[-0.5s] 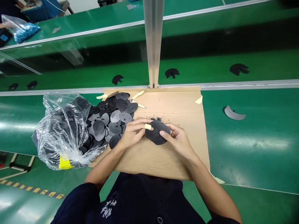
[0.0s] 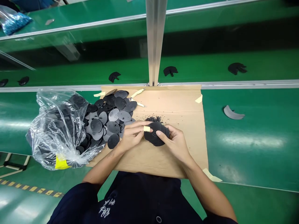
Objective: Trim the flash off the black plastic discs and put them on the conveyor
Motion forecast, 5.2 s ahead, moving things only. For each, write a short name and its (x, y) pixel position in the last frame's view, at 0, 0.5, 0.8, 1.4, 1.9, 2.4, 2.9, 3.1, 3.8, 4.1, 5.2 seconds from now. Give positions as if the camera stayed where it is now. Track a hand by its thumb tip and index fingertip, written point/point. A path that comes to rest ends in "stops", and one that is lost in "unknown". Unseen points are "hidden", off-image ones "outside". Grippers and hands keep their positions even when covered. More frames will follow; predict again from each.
black notched plastic plate: (160, 134) (155, 137) (155, 145) (155, 154) (154, 152) (145, 155) (139, 151) (138, 140) (132, 138) (135, 137) (145, 143)
black oval plastic disc: (154, 131) (152, 137) (152, 146) (153, 154) (153, 152) (143, 156) (138, 151) (136, 140) (131, 139) (134, 137) (144, 143)
yellow-handled flush cutters: (136, 97) (136, 97) (136, 97) (136, 97) (136, 97) (136, 97) (136, 97) (136, 97) (136, 96) (150, 104) (165, 143)
left hand: (145, 127)/(152, 130) (155, 138)/(158, 131) (156, 146)/(162, 136) (158, 155)/(160, 141) (158, 156)/(161, 144) (147, 151)/(152, 149) (139, 142)/(148, 146) (134, 140)/(145, 134) (133, 134)/(135, 132) (136, 134)/(137, 130) (151, 143)/(151, 138)
right hand: (156, 130)/(158, 133) (156, 140)/(154, 136) (159, 145)/(153, 140) (162, 151)/(154, 144) (159, 152)/(152, 146) (150, 151)/(147, 147) (149, 149)/(146, 147) (146, 141)/(144, 140) (137, 98)/(136, 96) (151, 109)/(149, 105) (163, 145)/(159, 136)

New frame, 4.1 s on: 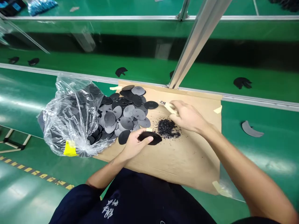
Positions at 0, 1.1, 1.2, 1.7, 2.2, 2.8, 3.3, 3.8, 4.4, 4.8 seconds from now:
black notched plastic plate: (150, 138) (161, 147) (161, 147) (168, 140) (168, 145) (170, 151) (170, 152) (169, 154) (173, 144) (160, 145)
black oval plastic disc: (149, 138) (160, 147) (160, 147) (167, 140) (167, 145) (169, 151) (169, 152) (168, 154) (172, 144) (159, 145)
yellow-handled flush cutters: (169, 108) (183, 150) (184, 150) (189, 149) (188, 155) (188, 152) (188, 155) (187, 158) (192, 151) (176, 150)
left hand: (154, 136)/(153, 132) (169, 148)/(168, 143) (169, 147)/(167, 142) (170, 144)/(173, 138) (170, 145)/(172, 140) (171, 150)/(178, 145) (174, 156)/(174, 147) (174, 159)/(175, 150) (172, 147)/(176, 142) (161, 140)/(161, 142)
right hand: (170, 113)/(168, 109) (181, 152)/(176, 142) (181, 152)/(177, 142) (185, 151)/(184, 140) (182, 150)/(180, 146) (184, 150)/(182, 143) (188, 151)/(183, 145) (190, 153)/(183, 151) (187, 147)/(183, 142) (179, 145)/(172, 143)

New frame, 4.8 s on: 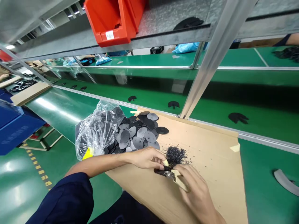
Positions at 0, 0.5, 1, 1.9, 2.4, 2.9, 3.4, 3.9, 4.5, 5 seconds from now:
black notched plastic plate: (164, 171) (124, 94) (119, 98) stops
black oval plastic disc: (163, 171) (124, 94) (119, 98) stops
yellow-handled flush cutters: (178, 179) (191, 182) (203, 184) (219, 213) (210, 208) (197, 183) (195, 182) (199, 184) (197, 185) (197, 185)
black notched plastic plate: (132, 98) (132, 98) (133, 99) (192, 201) (189, 201) (179, 180) (178, 179) (178, 177) stops
black oval plastic disc: hidden hidden hidden (161, 137) (162, 170) (169, 169) (170, 168) (172, 171) (175, 171) (175, 172)
left hand: (165, 166)/(164, 168) (127, 93)/(128, 93) (135, 100)/(134, 99) (163, 139)/(162, 134) (169, 170)/(165, 163) (175, 169)/(175, 159) (175, 166)/(176, 157) (172, 168)/(170, 163) (174, 167)/(175, 159) (175, 168)/(175, 158)

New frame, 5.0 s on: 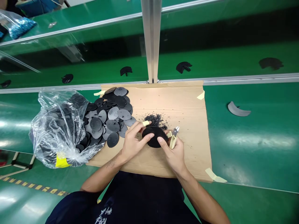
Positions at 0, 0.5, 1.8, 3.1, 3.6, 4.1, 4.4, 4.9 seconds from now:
yellow-handled flush cutters: (173, 138) (170, 145) (174, 143) (174, 137) (164, 151) (171, 140) (166, 140) (164, 141)
black notched plastic plate: (156, 137) (154, 139) (148, 142) (149, 137) (151, 142) (149, 142) (150, 144) (150, 145)
black oval plastic disc: (153, 135) (152, 139) (147, 142) (149, 137) (150, 142) (148, 142) (148, 144) (149, 145)
left hand: (153, 132)/(151, 123) (156, 141)/(156, 134) (153, 146)/(155, 137) (152, 137)/(153, 133) (150, 140)/(154, 137) (148, 140)/(150, 135) (150, 145)/(149, 137) (150, 146)/(149, 138)
right hand: (158, 135)/(161, 134) (159, 140)/(160, 138) (166, 141)/(163, 136) (171, 136)/(166, 131) (164, 140)/(157, 140) (171, 134)/(165, 132) (166, 134)/(160, 131) (163, 136)/(160, 131)

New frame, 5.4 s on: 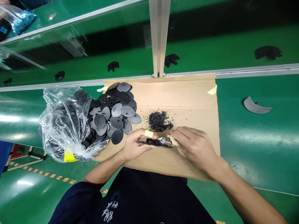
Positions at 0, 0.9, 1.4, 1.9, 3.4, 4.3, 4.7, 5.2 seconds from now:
yellow-handled flush cutters: (171, 141) (167, 128) (174, 131) (182, 133) (188, 134) (185, 140) (185, 144) (182, 147)
black notched plastic plate: (156, 143) (147, 125) (90, 67) (87, 72) stops
black oval plastic disc: (156, 144) (146, 125) (90, 67) (87, 72) stops
black notched plastic plate: (113, 66) (113, 66) (113, 66) (125, 62) (169, 136) (164, 135) (164, 135) (162, 135)
left hand: (157, 146)/(156, 137) (150, 118)/(151, 117) (102, 61)/(99, 58) (121, 64)/(123, 64) (154, 132)/(160, 133) (161, 133)/(163, 122) (163, 133)/(164, 127) (159, 134)/(161, 126)
right hand: (180, 134)/(172, 136) (175, 124)/(163, 121) unknown

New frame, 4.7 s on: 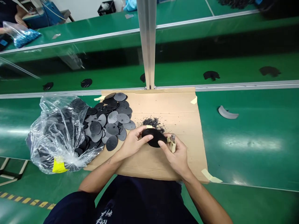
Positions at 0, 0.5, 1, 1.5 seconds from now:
yellow-handled flush cutters: (172, 144) (170, 146) (167, 149) (168, 151)
black notched plastic plate: (156, 138) (153, 138) (151, 143) (151, 147)
black oval plastic disc: (152, 136) (150, 137) (149, 143) (149, 148)
left hand: (154, 135)/(155, 130) (151, 136)/(153, 129) (154, 144)/(157, 135) (155, 148)/(156, 138)
right hand: (159, 139)/(161, 136) (157, 140)/(158, 136) (160, 143)/(153, 141) (159, 146)/(155, 144)

